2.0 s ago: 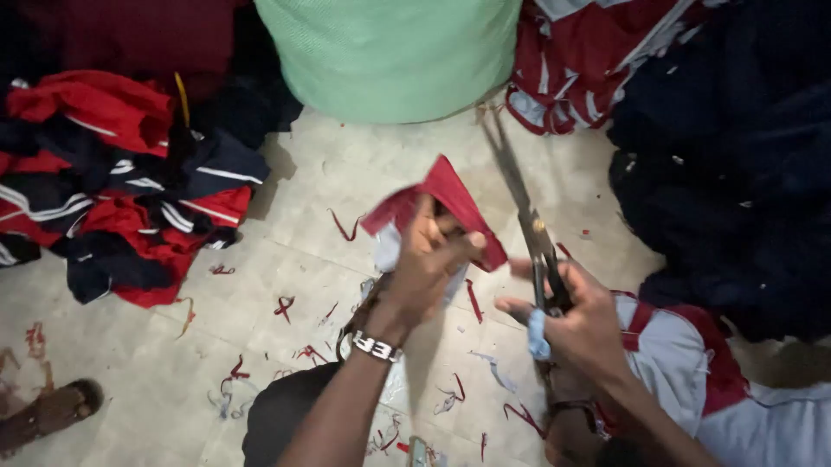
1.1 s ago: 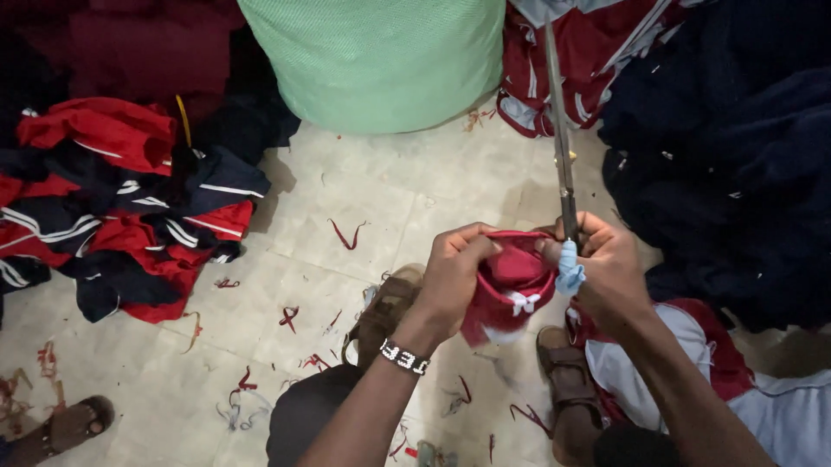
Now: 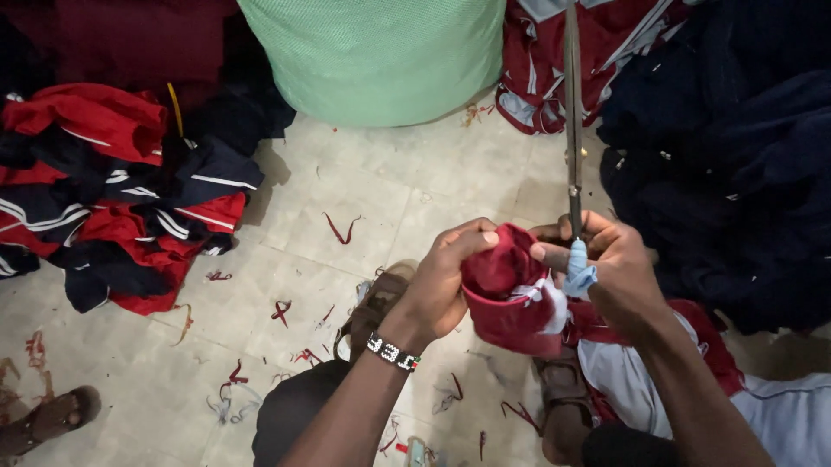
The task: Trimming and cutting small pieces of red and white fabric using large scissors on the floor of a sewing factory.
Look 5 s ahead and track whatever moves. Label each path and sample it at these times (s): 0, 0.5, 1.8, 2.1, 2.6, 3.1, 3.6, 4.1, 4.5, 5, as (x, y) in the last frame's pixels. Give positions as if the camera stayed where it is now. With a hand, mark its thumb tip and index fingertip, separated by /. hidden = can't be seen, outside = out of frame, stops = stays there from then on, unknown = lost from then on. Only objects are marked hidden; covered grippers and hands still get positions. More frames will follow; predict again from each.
large tailor's scissors with blue-wrapped handle: (575, 153) (580, 142) (580, 169) (634, 150) (509, 255) (520, 283) (539, 272) (607, 194) (589, 174) (577, 164)
small red and white fabric piece with striped cuff: (512, 291) (508, 291) (506, 250) (510, 252) (430, 203) (434, 206) (498, 230) (505, 231) (528, 248) (515, 238)
left hand: (500, 238)/(504, 244) (513, 262)/(512, 271) (502, 234)/(502, 238) (495, 235)/(500, 240) (410, 193)/(411, 203) (418, 198)/(417, 208) (468, 218)/(466, 216) (520, 241)/(516, 241) (525, 246)/(521, 249) (524, 248)/(522, 249)
right hand: (524, 252)/(550, 242) (538, 240)/(553, 233) (521, 244)/(548, 239) (553, 231)/(586, 241) (511, 333)/(560, 320) (520, 357)/(561, 345) (536, 341)/(576, 340) (544, 270)/(577, 266) (531, 252)/(555, 246) (534, 246)/(552, 250)

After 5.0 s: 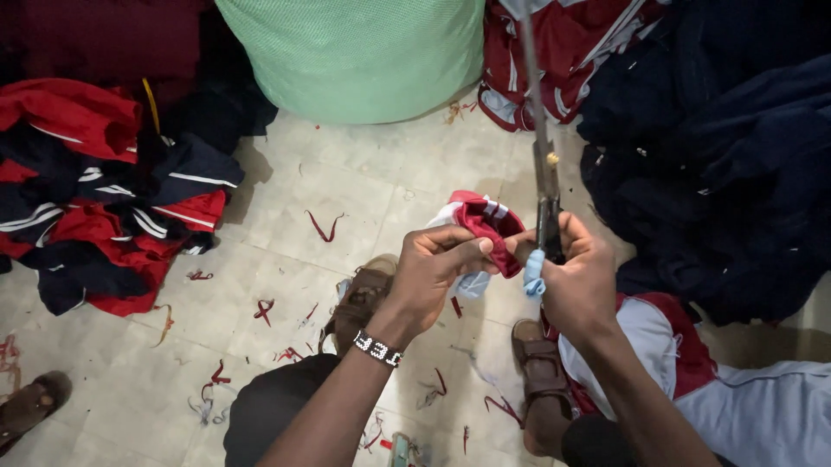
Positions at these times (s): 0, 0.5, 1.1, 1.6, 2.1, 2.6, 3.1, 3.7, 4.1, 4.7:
large tailor's scissors with blue-wrapped handle: (544, 160) (560, 146) (553, 145) (527, 131) (560, 108) (534, 126) (479, 239) (497, 260) (495, 256) (500, 249)
small red and white fabric piece with striped cuff: (486, 233) (480, 242) (459, 217) (468, 243) (458, 235) (422, 216) (376, 199) (365, 189) (381, 196) (398, 199)
left hand: (494, 243)/(492, 244) (474, 229)/(474, 229) (447, 216)/(438, 221) (464, 235)/(459, 238) (438, 225)/(437, 226) (410, 211)/(409, 212) (357, 188)/(350, 197) (349, 183)/(345, 192) (369, 188)/(368, 190) (391, 194)/(389, 200)
right hand: (505, 241)/(522, 245) (508, 235)/(533, 227) (502, 239)/(527, 233) (474, 224)/(499, 218) (494, 195)/(515, 196) (482, 206)/(507, 209) (487, 317)/(526, 299) (508, 336)/(546, 322) (503, 329)/(544, 321) (511, 317)/(545, 307)

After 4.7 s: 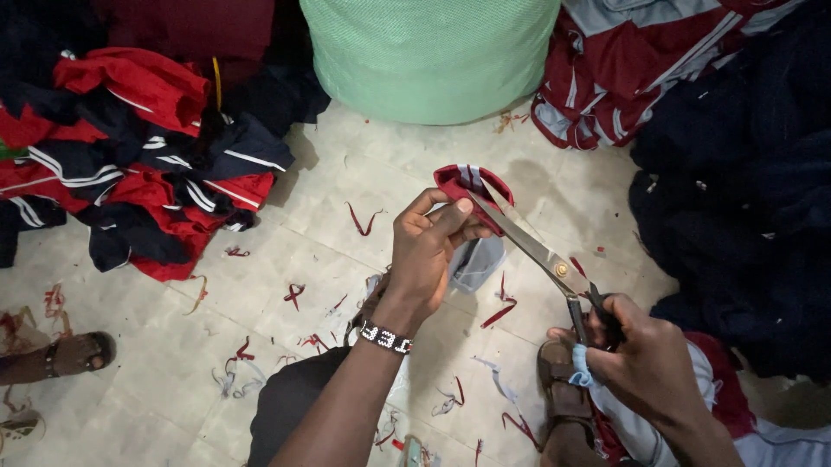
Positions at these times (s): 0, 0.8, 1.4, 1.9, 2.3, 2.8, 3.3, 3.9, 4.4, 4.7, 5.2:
large tailor's scissors with blue-wrapped handle: (560, 270) (560, 271) (559, 270) (565, 264) (603, 200) (614, 183) (612, 177) (616, 182) (620, 173) (610, 175) (621, 172)
small red and white fabric piece with striped cuff: (475, 208) (470, 201) (468, 203) (466, 205) (495, 225) (522, 255) (495, 241) (500, 253) (527, 262) (548, 253) (547, 256)
left hand: (470, 202)/(465, 207) (466, 200)/(456, 207) (461, 200)/(453, 204) (460, 200)/(448, 204) (489, 220)/(478, 219) (506, 240)/(506, 236) (481, 233)/(460, 238) (465, 227)/(461, 231) (488, 260)/(485, 254) (558, 256)/(554, 262) (572, 295)/(567, 284)
right hand: (564, 340)/(602, 336) (596, 343)/(610, 331) (604, 334)/(613, 335) (594, 336)/(607, 327) (549, 274)/(579, 283) (551, 252)/(569, 257) (555, 249)/(565, 245) (561, 253)/(584, 260) (581, 244)/(611, 253) (571, 247)/(600, 257) (555, 242)/(587, 249)

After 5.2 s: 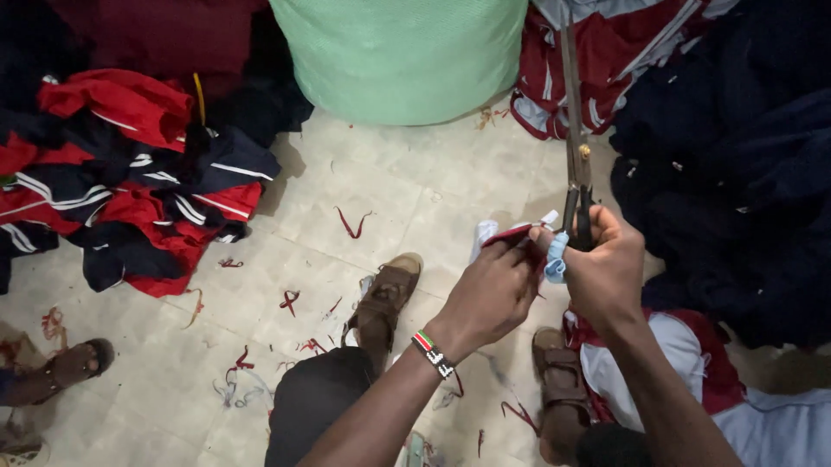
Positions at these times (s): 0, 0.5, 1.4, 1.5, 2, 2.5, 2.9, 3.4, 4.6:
large tailor's scissors with blue-wrapped handle: (578, 153) (542, 215) (517, 265) (511, 272) (503, 277) (505, 272) (507, 268) (586, 196) (711, 166)
small red and white fabric piece with striped cuff: (517, 239) (461, 247) (436, 203) (441, 208) (441, 201) (460, 203) (451, 206) (477, 254) (541, 285)
left hand: (543, 274)/(539, 265) (441, 208)/(428, 180) (452, 227)/(399, 154) (456, 230)/(412, 150) (457, 231)/(415, 152) (475, 244)/(441, 162) (463, 235)/(420, 153) (443, 274)/(488, 193) (450, 258)/(441, 262)
right hand: (522, 224)/(553, 229) (525, 291)/(560, 296) (508, 334)/(549, 335) (506, 340)/(546, 337) (492, 346)/(535, 343) (486, 344)/(533, 339) (490, 339)/(527, 336) (531, 260)/(558, 259) (620, 248)/(649, 241)

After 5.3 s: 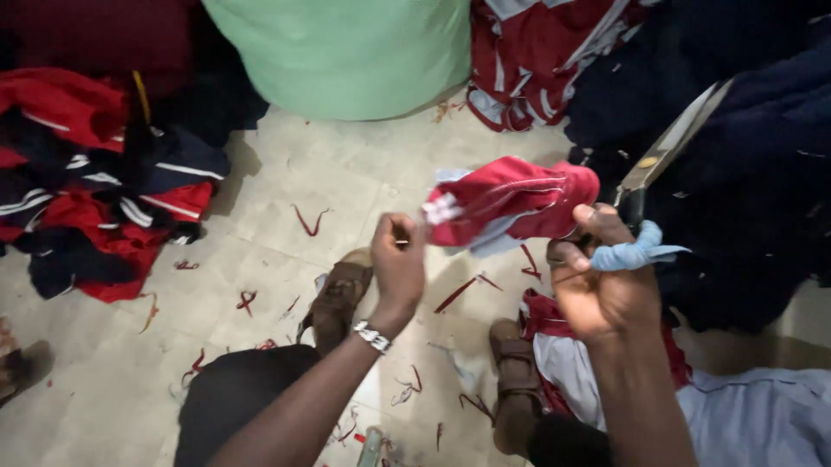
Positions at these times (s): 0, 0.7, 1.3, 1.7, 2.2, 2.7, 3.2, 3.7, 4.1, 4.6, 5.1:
large tailor's scissors with blue-wrapped handle: (651, 163) (638, 147) (447, 253) (433, 265) (435, 273) (436, 269) (436, 272) (439, 270) (437, 272) (434, 269) (436, 265)
small red and white fabric piece with striped cuff: (506, 204) (484, 221) (343, 189) (329, 177) (370, 174) (370, 188) (370, 188) (373, 187) (376, 185) (378, 181) (388, 193)
left hand: (425, 225)/(412, 231) (443, 201)/(449, 183) (380, 215)/(370, 165) (365, 221)/(354, 176) (370, 223)/(367, 184) (379, 233)/(386, 186) (364, 209)/(374, 195) (386, 230)/(375, 193) (384, 234)/(376, 200) (389, 237)/(382, 192) (393, 240)/(394, 201)
right hand: (578, 210)/(603, 229) (557, 217)/(583, 213) (436, 322)/(475, 319) (419, 333)/(457, 328) (419, 342)/(461, 339) (415, 341)/(463, 331) (421, 336)/(466, 337) (419, 339)/(465, 335) (417, 344)/(462, 336) (415, 342)/(461, 335) (419, 333)/(462, 329)

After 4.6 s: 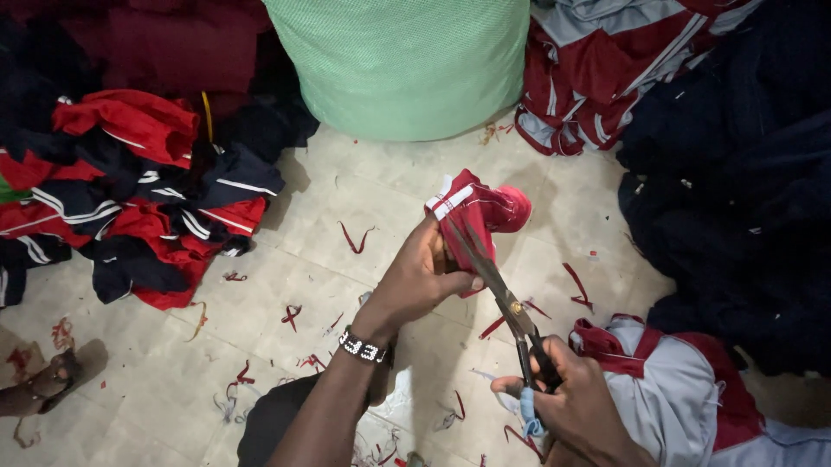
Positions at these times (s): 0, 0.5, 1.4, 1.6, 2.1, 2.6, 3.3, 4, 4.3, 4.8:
small red and white fabric piece with striped cuff: (475, 221) (484, 233) (453, 223) (458, 226) (482, 236) (471, 238) (473, 224) (467, 235) (481, 235) (450, 223)
left hand: (486, 279)/(479, 232) (489, 282)/(489, 241) (464, 255)/(469, 203) (463, 258)/(470, 223) (472, 276)/(481, 231) (481, 281)/(480, 236) (478, 276)/(473, 223) (491, 279)/(484, 223) (472, 252)/(464, 248) (481, 275)/(469, 231)

